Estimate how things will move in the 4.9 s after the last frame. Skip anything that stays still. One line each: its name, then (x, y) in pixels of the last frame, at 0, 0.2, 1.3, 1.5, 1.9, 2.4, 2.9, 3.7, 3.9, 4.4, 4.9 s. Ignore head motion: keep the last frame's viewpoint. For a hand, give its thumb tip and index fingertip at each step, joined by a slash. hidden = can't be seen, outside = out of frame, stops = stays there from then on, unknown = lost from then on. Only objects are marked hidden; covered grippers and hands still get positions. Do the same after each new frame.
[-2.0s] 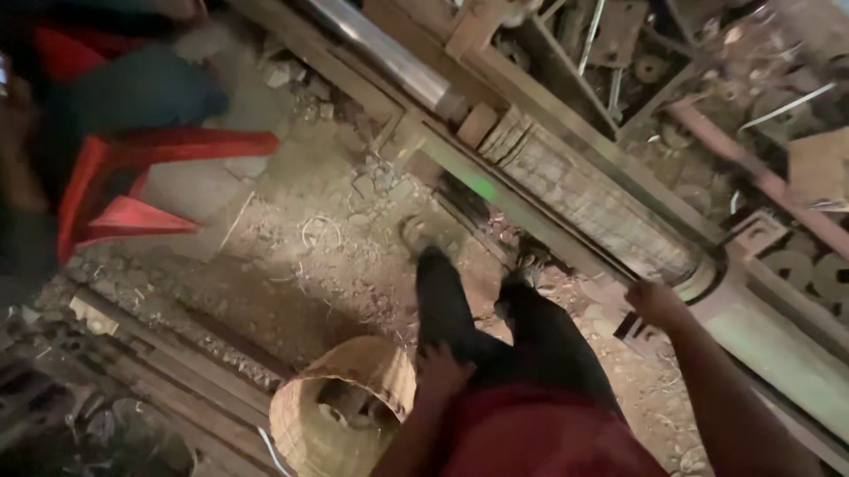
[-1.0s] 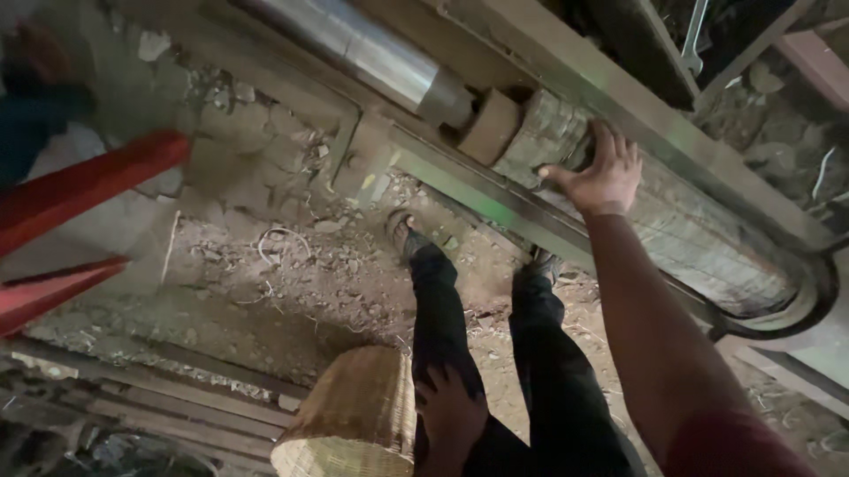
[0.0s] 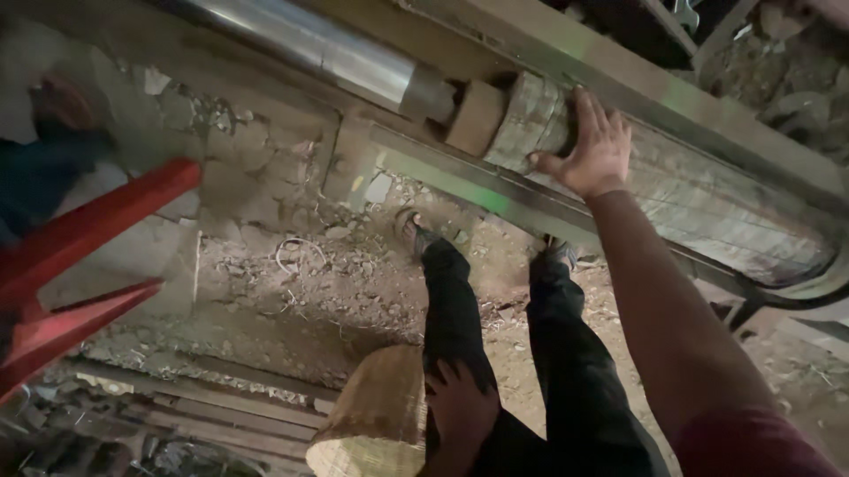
left hand: (490, 390)/(454, 359) (483, 391)/(449, 359) (479, 391)/(444, 359) (480, 390)/(444, 358) (483, 390)/(446, 359) (490, 391)/(453, 360) (494, 397)/(457, 363) (491, 397)/(455, 364) (491, 397)/(453, 365) (496, 398)/(460, 365) (490, 280)/(469, 243)
right hand: (539, 161)/(583, 90) (541, 159)/(580, 86) (542, 153)/(585, 97) (544, 155)/(586, 101) (549, 156)/(592, 101) (558, 151)/(603, 94) (559, 150)/(602, 99) (548, 162)/(600, 87) (548, 162)/(599, 87) (550, 156)/(598, 94) (539, 140)/(598, 79)

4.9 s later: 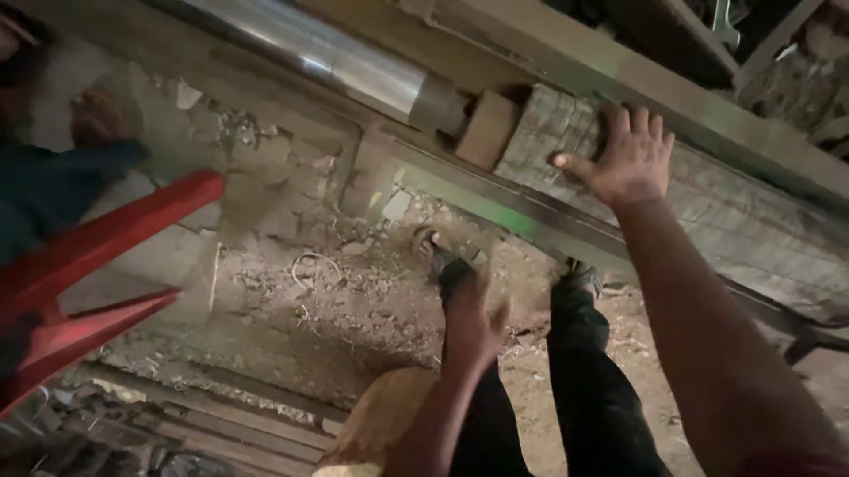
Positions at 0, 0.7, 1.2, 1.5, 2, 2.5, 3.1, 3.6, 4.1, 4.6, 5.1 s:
thick grey disc with square hole: (533, 133) (533, 133) (538, 128) (544, 128) (532, 126) (529, 132) (510, 137) (526, 326) hidden hidden hidden
thick grey disc with square hole: hidden (573, 151) (573, 151) (573, 151) (573, 151) (573, 151) (573, 151) (573, 151) (573, 151) (565, 156) (534, 120)
left hand: (507, 305)/(486, 265) (536, 182)/(494, 97) (543, 180)/(493, 138) (539, 179)/(515, 135) (526, 176)/(501, 142) (527, 188)/(493, 153) (520, 180)/(479, 158) (526, 292)/(512, 275) unknown
right hand: (558, 163)/(618, 104) (559, 166)/(604, 109) (560, 168)/(608, 112) (562, 165)/(606, 114) (560, 164)/(602, 113) (557, 163)/(606, 110) (557, 170)/(604, 120) (566, 160)/(610, 110) (559, 158)/(608, 106) (573, 151)/(608, 115) (577, 156)/(612, 106)

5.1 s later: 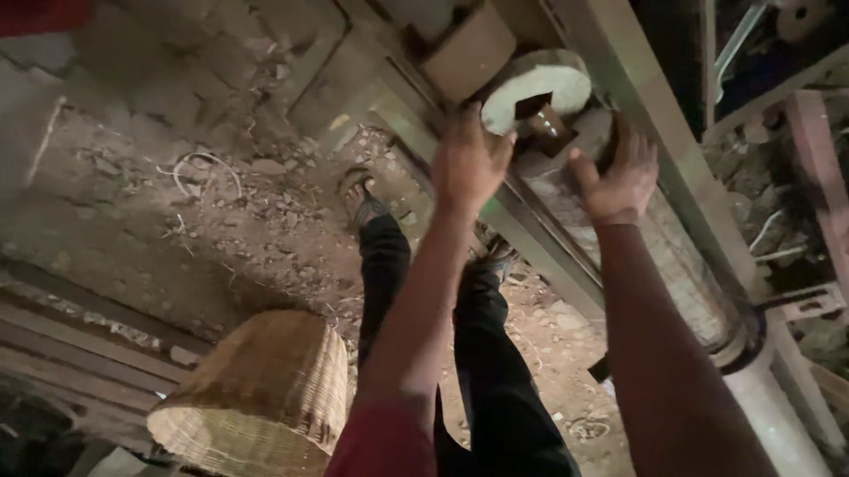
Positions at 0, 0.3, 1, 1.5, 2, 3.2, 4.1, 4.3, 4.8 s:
thick grey disc with square hole: (536, 93) (539, 90) (535, 116) (393, 7) hidden hidden hidden hidden hidden
thick grey disc with square hole: (566, 148) (566, 148) (566, 148) (566, 148) (566, 148) (554, 140) (545, 124) (530, 118) (514, 157)
left hand: (510, 122)/(470, 97) (519, 134)/(474, 99) (504, 163)/(500, 148) (365, 45)/(340, 30) (537, 121)/(523, 93) (544, 170)/(525, 139) (523, 181)/(509, 170) (515, 174)/(506, 160) (496, 212)/(489, 199)
right hand: (570, 150)/(622, 111) (581, 145)/(620, 112) (573, 147)/(616, 115) (567, 138)/(614, 115) (562, 148)/(604, 120) (585, 138)/(624, 101) (585, 146)/(611, 131) stops

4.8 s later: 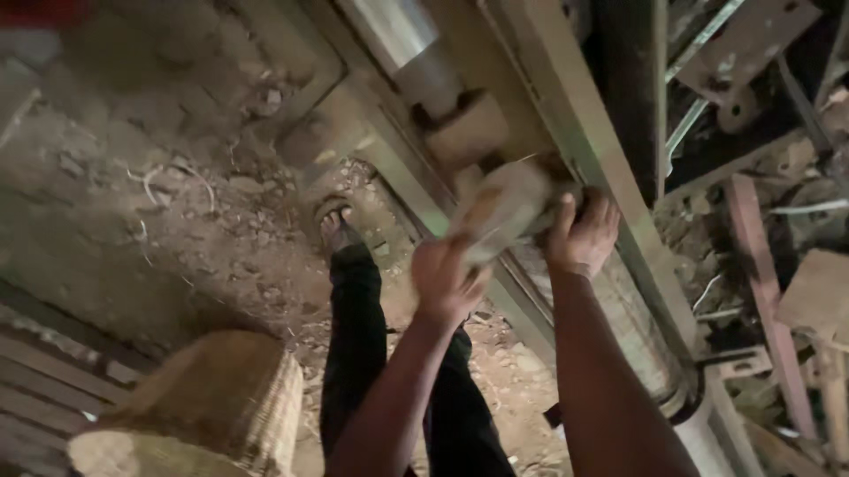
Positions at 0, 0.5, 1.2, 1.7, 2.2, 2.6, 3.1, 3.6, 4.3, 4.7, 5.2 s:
thick grey disc with square hole: (501, 212) outside outside hidden hidden hidden hidden hidden hidden hidden hidden
long stack of grey discs: (614, 311) (614, 311) (614, 311) (606, 311) (612, 320) (605, 318) (601, 325) (606, 323) stops
right hand: (565, 196)/(587, 192) (550, 183)/(584, 174) (548, 189)/(575, 184) (566, 202)/(572, 193) (605, 213)/(602, 201) (574, 243)/(591, 236) (573, 244)/(587, 242) (563, 244)/(587, 239) (564, 242)/(587, 239) (570, 243)/(586, 239) (573, 252)/(583, 243)

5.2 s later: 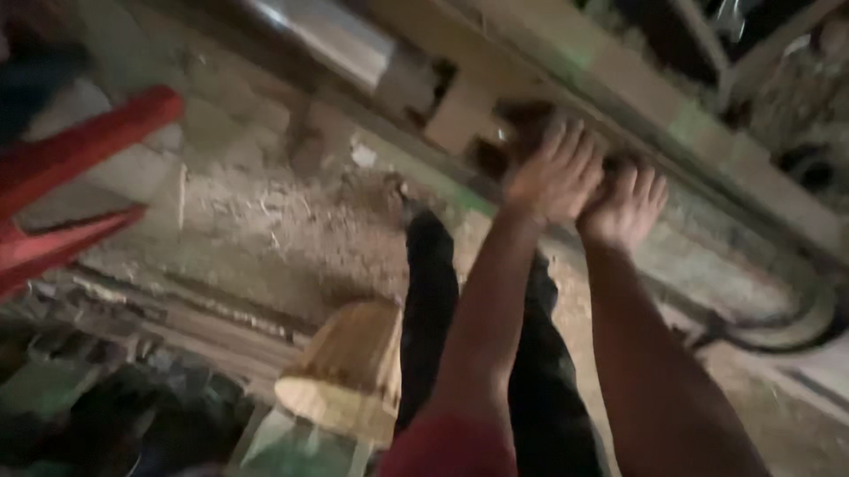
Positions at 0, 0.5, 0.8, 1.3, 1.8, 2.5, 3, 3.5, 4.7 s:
left hand: (601, 181)/(594, 142) (599, 178)/(594, 141) (598, 178)/(596, 138) (597, 174)/(596, 141) (600, 174)/(598, 138) (598, 174)/(597, 136) (623, 191)/(619, 138) (627, 191)/(633, 140) (630, 190)/(635, 143)
right hand: (602, 174)/(613, 160) (607, 172)/(619, 155) (608, 173)/(618, 156) (604, 174)/(616, 158) (606, 173)/(618, 157) (609, 173)/(622, 159) (643, 176)/(652, 169) (649, 179)/(689, 155) (652, 182)/(685, 158)

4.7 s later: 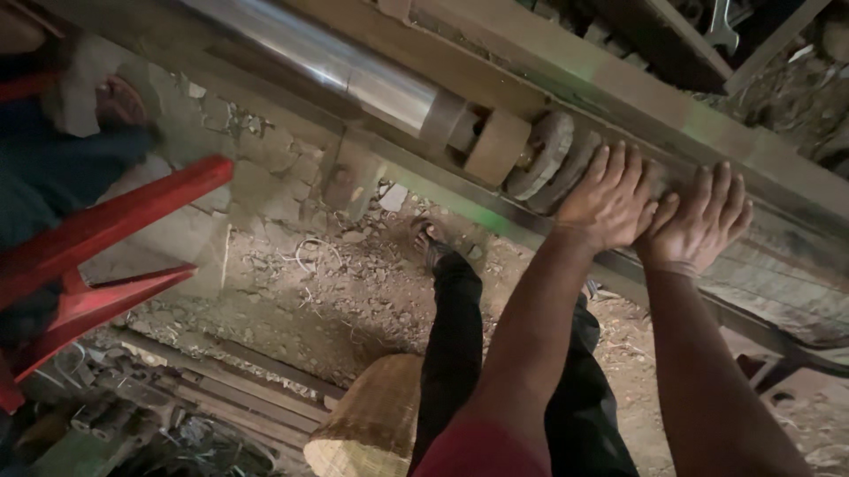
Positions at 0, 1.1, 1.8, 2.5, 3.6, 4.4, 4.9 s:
long stack of grey discs: (723, 245) (740, 248) stops
left hand: (655, 204)/(651, 159) (569, 190)/(532, 142) (562, 189)/(490, 139) (582, 206)/(514, 150) (599, 223)/(529, 160) (595, 218)/(519, 171) (594, 216)/(517, 175)
right hand: (675, 193)/(705, 168) (670, 200)/(691, 175) (670, 203)/(695, 181) stops

